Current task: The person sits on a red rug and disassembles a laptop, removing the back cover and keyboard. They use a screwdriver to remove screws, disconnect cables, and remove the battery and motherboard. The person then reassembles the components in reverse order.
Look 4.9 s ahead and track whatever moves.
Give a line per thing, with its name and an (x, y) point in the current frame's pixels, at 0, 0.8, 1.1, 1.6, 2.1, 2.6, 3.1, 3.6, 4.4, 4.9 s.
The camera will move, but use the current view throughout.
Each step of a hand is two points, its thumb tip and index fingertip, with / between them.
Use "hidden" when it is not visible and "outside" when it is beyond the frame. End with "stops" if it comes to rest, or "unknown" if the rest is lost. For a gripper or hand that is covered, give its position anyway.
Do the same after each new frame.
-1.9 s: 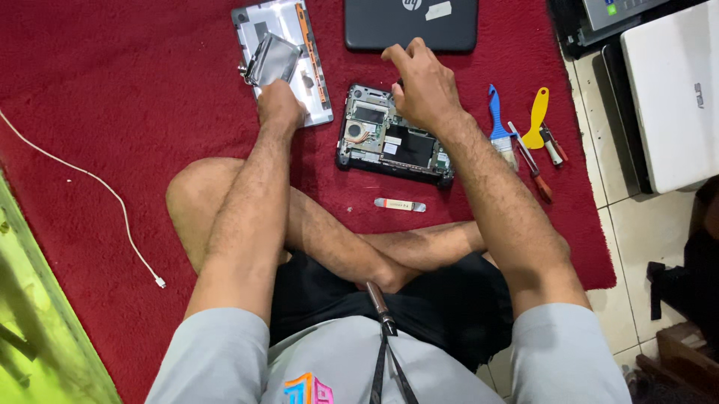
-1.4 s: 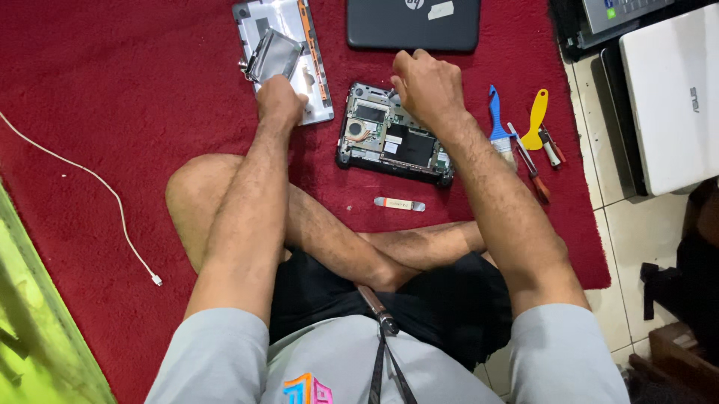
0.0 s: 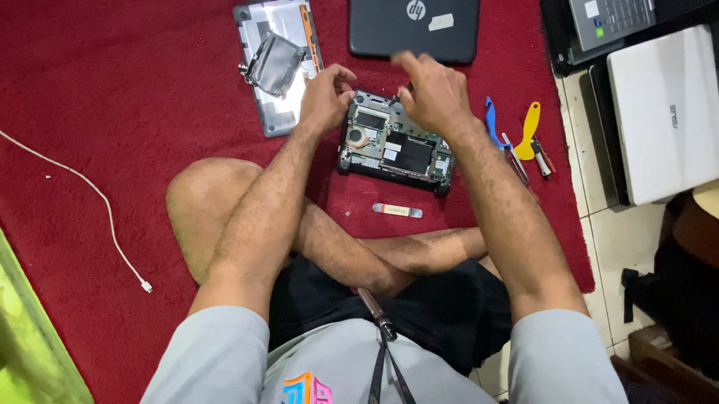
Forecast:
precision screwdriver with black and white handle: (404, 92) (394, 71) (393, 60) (398, 59) (394, 69) (391, 66) (374, 74) (364, 81) (362, 83) (367, 77)
left hand: (355, 93)/(354, 83) (356, 87)/(356, 75) (353, 75)/(349, 58) (354, 71)/(346, 47) (354, 87)/(358, 75) (356, 91)/(360, 80) (347, 104)/(358, 74) (344, 106)/(358, 75) (343, 102)/(360, 75) (342, 61)/(348, 84)
right hand: (398, 90)/(396, 64) (392, 74)/(398, 63) (399, 59)/(400, 55) (404, 54)/(406, 53) (394, 67)/(397, 61) (396, 67)/(390, 62) (372, 71)/(375, 69) (365, 72)/(366, 72) (358, 76)/(368, 70) (352, 64)/(363, 65)

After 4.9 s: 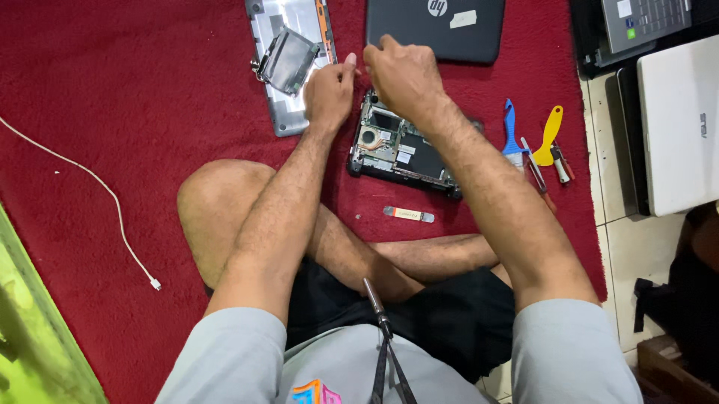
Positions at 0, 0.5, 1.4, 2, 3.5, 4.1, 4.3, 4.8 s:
black and silver hard drive caddy with cable: (288, 62) (288, 62) (288, 62) (288, 62) (299, 52) stops
left hand: (355, 56)/(359, 80) (364, 95)/(369, 81) (366, 102)/(364, 93) (367, 102)/(365, 94) (305, 86)/(267, 33) (310, 80)/(270, 39) stops
right hand: (365, 60)/(376, 62) (367, 83)/(380, 55) (366, 65)/(382, 59) (365, 58)/(376, 58) (371, 74)/(371, 54) (388, 74)/(359, 37) (373, 68)/(364, 44) (376, 81)/(368, 53)

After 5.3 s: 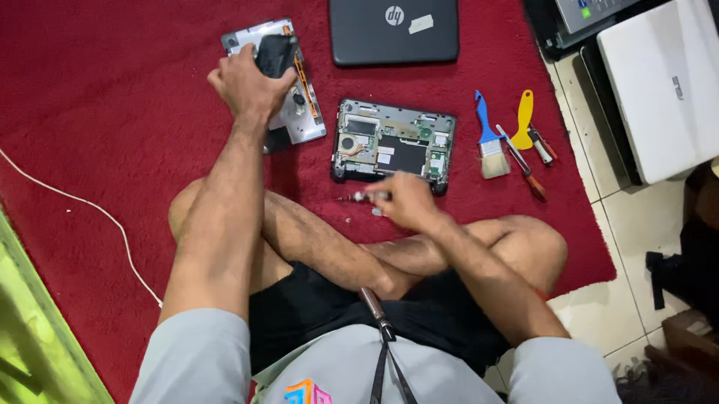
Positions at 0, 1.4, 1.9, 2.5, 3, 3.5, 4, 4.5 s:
black and silver hard drive caddy with cable: (275, 56) (398, 150) stops
left hand: (291, 67)/(259, 53) (372, 139)/(377, 127) (371, 144)/(377, 130) (369, 146)/(371, 129) (374, 160)/(372, 143) (376, 146)/(376, 135) (378, 144)/(375, 140) (370, 149)/(374, 148)
right hand: (372, 198)/(363, 192) (416, 150)/(416, 132) (412, 152)/(414, 137) (407, 152)/(408, 138) (406, 154)/(407, 135) (408, 153)/(414, 133) (405, 155)/(408, 135) (405, 157)/(409, 139)

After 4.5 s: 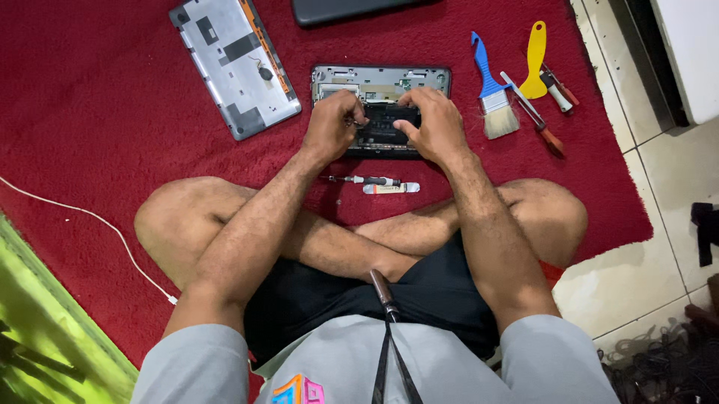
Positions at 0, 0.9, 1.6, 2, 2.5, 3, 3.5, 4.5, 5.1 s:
left hand: (356, 121)/(359, 121) (371, 118)/(376, 112) (366, 129)/(368, 104) (369, 123)/(367, 95) (365, 107)/(365, 103) (364, 108)/(365, 106) (363, 104)/(367, 104) (359, 110)/(365, 109) (357, 107)/(358, 108)
right hand: (398, 126)/(399, 105) (399, 121)/(399, 105) (399, 129)/(405, 109) (401, 128)/(404, 118) (381, 104)/(378, 90) (375, 102)/(375, 99) (373, 103)/(374, 101) (374, 98)/(373, 96) (376, 109)/(375, 99)

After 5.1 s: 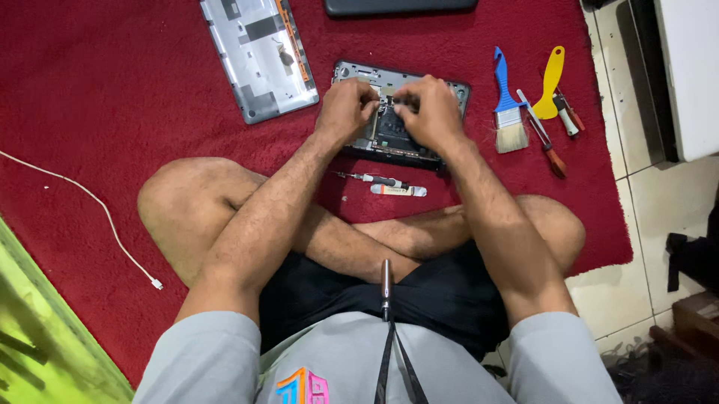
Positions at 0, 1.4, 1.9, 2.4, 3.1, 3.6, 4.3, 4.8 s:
precision screwdriver with black and white handle: (376, 180) (376, 180) (376, 180) (367, 168) (482, 149) stops
left hand: (376, 103)/(376, 104) (376, 115)/(377, 113) (377, 116)/(376, 109) (281, 91)/(278, 89) (314, 78)/(311, 78) (428, 123)/(424, 106) (429, 131)/(426, 111) (430, 136)/(427, 115)
right hand: (396, 107)/(396, 97) (389, 105)/(392, 105) (387, 115)/(392, 113) (371, 180)/(373, 168) (476, 153)/(474, 129) (497, 138)/(495, 133) (501, 135)/(500, 134) (496, 142)/(497, 137)

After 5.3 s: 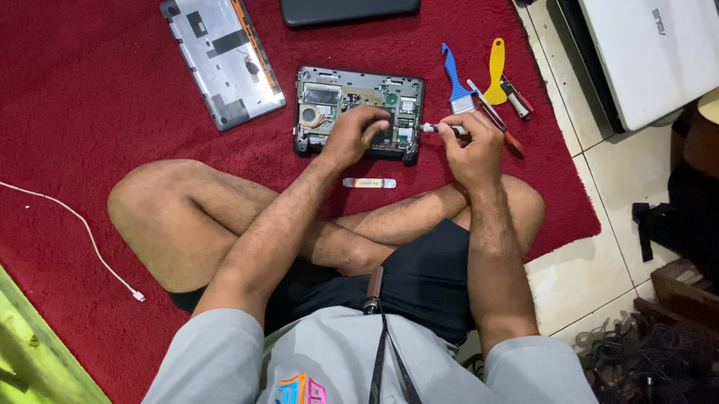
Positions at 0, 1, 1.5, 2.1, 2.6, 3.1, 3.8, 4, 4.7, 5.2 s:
precision screwdriver with black and white handle: (438, 129) (423, 131) (412, 129) hidden hidden hidden hidden hidden (411, 117) (402, 119)
left hand: (387, 125)/(389, 116) (389, 144)/(393, 127) (389, 144)/(394, 128) (389, 143)/(394, 126) (253, 87)/(261, 97) (252, 105)/(251, 103) (258, 99)/(245, 90) (280, 85)/(277, 92) (355, 123)/(356, 116) (350, 130)/(348, 129)
right hand: (440, 122)/(442, 122) (422, 128)/(426, 126) (412, 130)/(415, 121) (411, 128)/(400, 101) (404, 115)/(410, 113) (407, 127)/(404, 106) (409, 126)/(397, 94) (405, 125)/(396, 99) (419, 111)/(444, 102) (403, 115)/(426, 104)

